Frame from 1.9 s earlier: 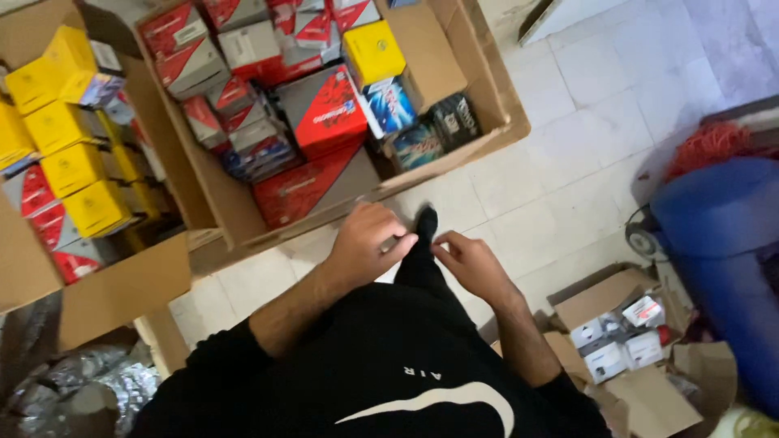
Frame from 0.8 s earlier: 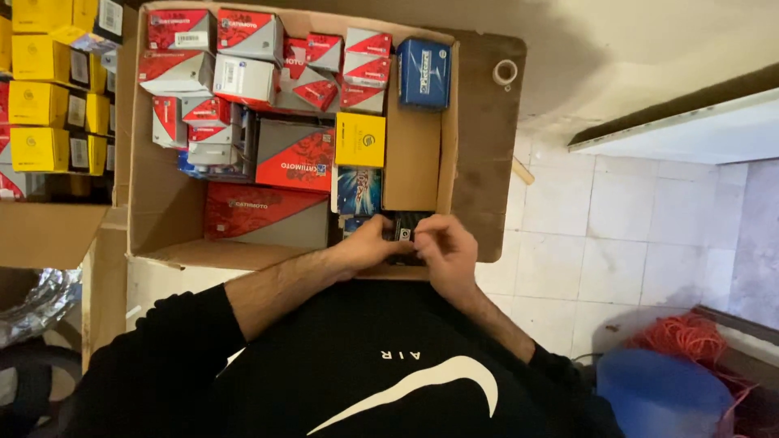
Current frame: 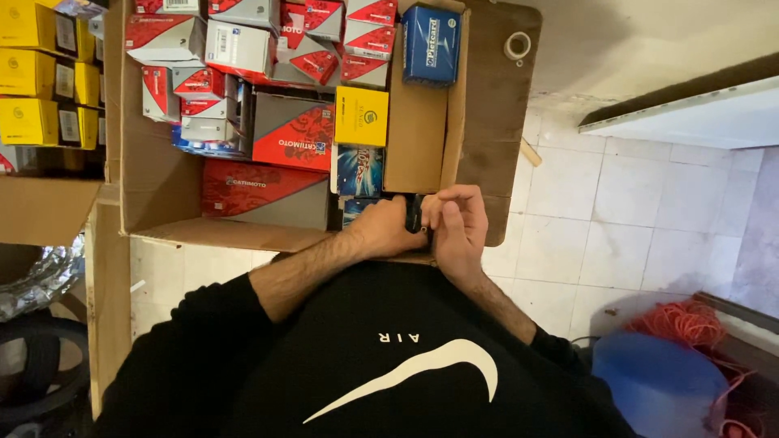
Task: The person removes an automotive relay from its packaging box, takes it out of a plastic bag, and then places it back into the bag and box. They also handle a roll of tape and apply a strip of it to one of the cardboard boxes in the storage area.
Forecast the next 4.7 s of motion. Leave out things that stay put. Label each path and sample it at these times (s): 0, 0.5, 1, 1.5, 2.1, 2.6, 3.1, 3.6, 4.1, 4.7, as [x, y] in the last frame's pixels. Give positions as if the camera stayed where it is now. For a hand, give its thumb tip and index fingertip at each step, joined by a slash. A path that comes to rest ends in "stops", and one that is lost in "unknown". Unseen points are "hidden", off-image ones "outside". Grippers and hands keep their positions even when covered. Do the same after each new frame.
black TOWO product box: [414, 213] [407, 219] [382, 216] [298, 210] [175, 186] [178, 195] [211, 202] [262, 206] [389, 242] [496, 327]
left hand: [431, 237]/[400, 221] [413, 241]/[391, 225] [376, 213]/[372, 189] [296, 163]/[341, 188] [195, 209]/[192, 162] [192, 204]/[195, 190] [191, 189]/[204, 158] [252, 184]/[259, 179] [364, 227]/[371, 216] [468, 291]/[447, 283]
right hand: [452, 202]/[442, 198] [454, 201]/[443, 198] [420, 213]/[433, 173] [311, 249]/[350, 150] [242, 210]/[251, 159] [223, 217]/[226, 162] [261, 206]/[268, 171] [288, 234]/[303, 183] [388, 276]/[418, 220] [480, 324]/[510, 300]

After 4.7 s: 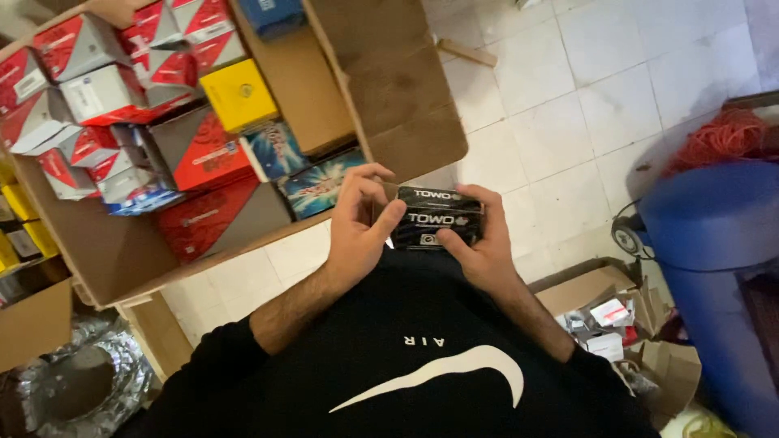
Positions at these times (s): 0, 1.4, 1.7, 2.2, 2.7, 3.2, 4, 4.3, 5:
black TOWO product box: [436, 219] [511, 38] [465, 44] [443, 8] outside [443, 14] [457, 176] [446, 167] [322, 92]
roll of white tape: outside outside outside outside outside outside [488, 119] [472, 113] [323, 41]
left hand: [402, 201]/[383, 206] [533, 22]/[484, 28] [474, 15]/[440, 41] outside/[414, 24] outside/[400, 11] outside/[426, 32] [476, 188]/[418, 204] [451, 176]/[427, 184] [339, 112]/[330, 117]
right hand: [446, 230]/[465, 193] [564, 63]/[545, 19] outside outside outside outside [475, 150]/[511, 110] [456, 144]/[492, 110] [312, 66]/[329, 27]

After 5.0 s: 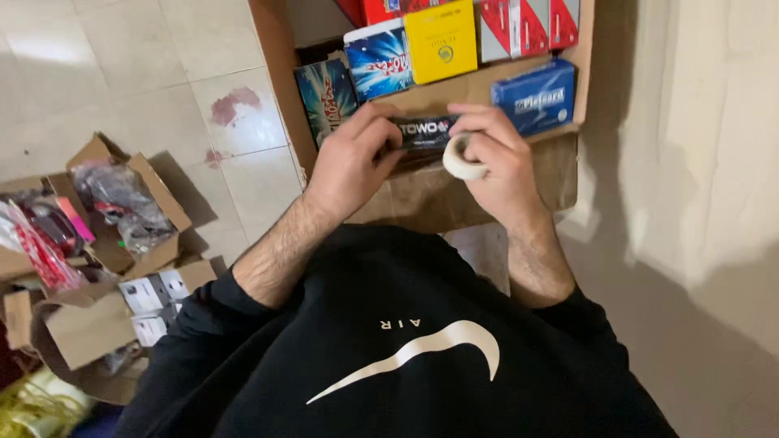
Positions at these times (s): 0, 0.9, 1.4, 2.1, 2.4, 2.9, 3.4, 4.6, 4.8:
black TOWO product box: [424, 134] [426, 150] stops
roll of white tape: [465, 156] [444, 179] [386, 201] [403, 248] [434, 225] [473, 223] [473, 219] [467, 189] [519, 132]
strip of white tape: hidden hidden hidden [373, 222] [386, 213] [405, 216] [444, 222] [429, 213] [427, 208]
left hand: [400, 148]/[393, 142] [454, 209]/[428, 173] [382, 215]/[378, 198] [348, 207]/[354, 208] [340, 199]/[345, 198] [355, 209]/[351, 210] [443, 231]/[451, 203] [428, 199]/[432, 204] [428, 203]/[428, 206]
right hand: [446, 136]/[475, 165] [423, 181]/[453, 192] [376, 223]/[391, 217] [383, 243]/[420, 257] [426, 228]/[445, 232] [449, 222]/[446, 211] [457, 226]/[454, 211] [449, 207]/[445, 212] [504, 151]/[509, 152]

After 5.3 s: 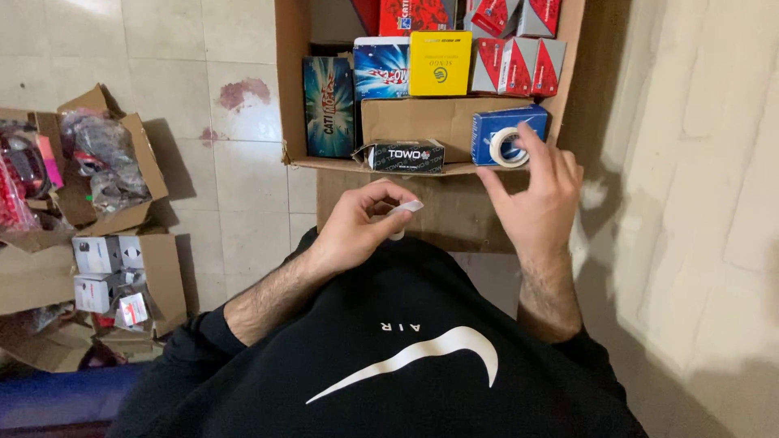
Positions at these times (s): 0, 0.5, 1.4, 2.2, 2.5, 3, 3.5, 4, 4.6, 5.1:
strip of white tape: [405, 211] [415, 205] [404, 186] [412, 178] [412, 178] [411, 175] [410, 173] [409, 173] [407, 158] [412, 154]
left hand: [412, 218]/[416, 204] [408, 218]/[415, 198] [371, 185]/[362, 184] [377, 175]/[369, 176] [377, 172]/[366, 174] [376, 170]/[365, 171] [375, 168]/[365, 169] [376, 166]/[363, 161] [392, 174]/[407, 140] [389, 158]/[398, 139]
right hand: [480, 167]/[522, 123] [410, 209]/[413, 192] [430, 182]/[434, 178] [442, 176]/[445, 173] [443, 174]/[444, 171] [443, 174]/[443, 167] [442, 171]/[443, 165] [443, 171]/[444, 166] [444, 157]/[453, 127] [432, 171]/[456, 127]

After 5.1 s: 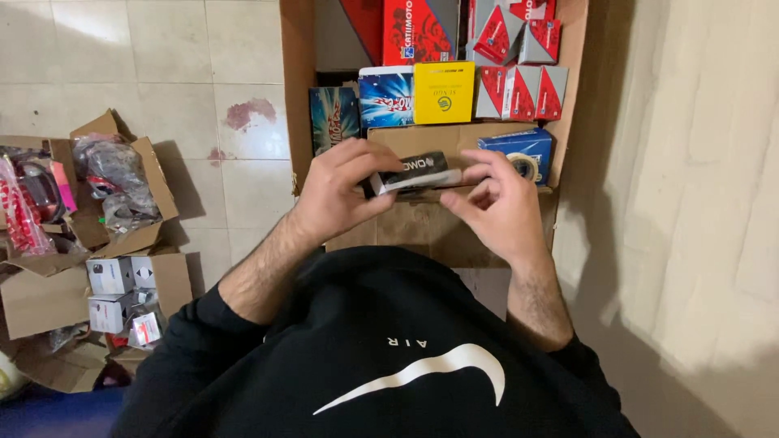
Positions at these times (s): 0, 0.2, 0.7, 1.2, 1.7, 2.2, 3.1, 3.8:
black TOWO product box: [410, 174] [416, 184] [414, 247] [415, 275] [396, 292] [395, 289] [395, 279] [380, 279]
strip of white tape: [421, 181] [424, 185] [420, 219] [422, 242] [411, 286] [411, 286] [412, 282] [410, 275]
left hand: [398, 185]/[407, 168] [395, 190]/[405, 170] [394, 260]/[390, 202] [375, 289]/[388, 241] [370, 314]/[382, 291] [373, 287]/[379, 289] [368, 284]/[368, 283] [395, 285]/[402, 277]
right hand: [442, 197]/[464, 153] [428, 204]/[449, 147] [428, 264]/[434, 197] [443, 280]/[438, 227] [415, 315]/[431, 265] [406, 308]/[422, 265] [404, 301]/[421, 265] [393, 287]/[410, 244]

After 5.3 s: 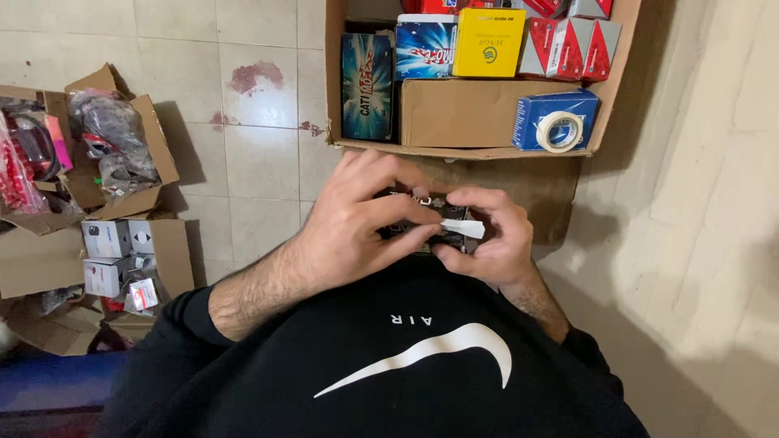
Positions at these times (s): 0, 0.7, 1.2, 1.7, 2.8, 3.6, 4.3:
black TOWO product box: [428, 221] [447, 232] [456, 226] [465, 223] [405, 228] [374, 218] [323, 253]
strip of white tape: [460, 227] [466, 236] [465, 230] [470, 242] [398, 251] [368, 235] [334, 262]
left hand: [439, 224]/[432, 219] [423, 236]/[416, 227] [385, 226]/[380, 213] [401, 218]/[389, 212] [341, 195]/[338, 207] [317, 192]/[319, 192] [315, 257]/[336, 232]
right hand: [433, 245]/[454, 199] [454, 258]/[476, 208] [473, 253]/[503, 202] [469, 259]/[520, 229] [402, 255]/[442, 247] [370, 251]/[419, 229] [349, 271]/[364, 221]

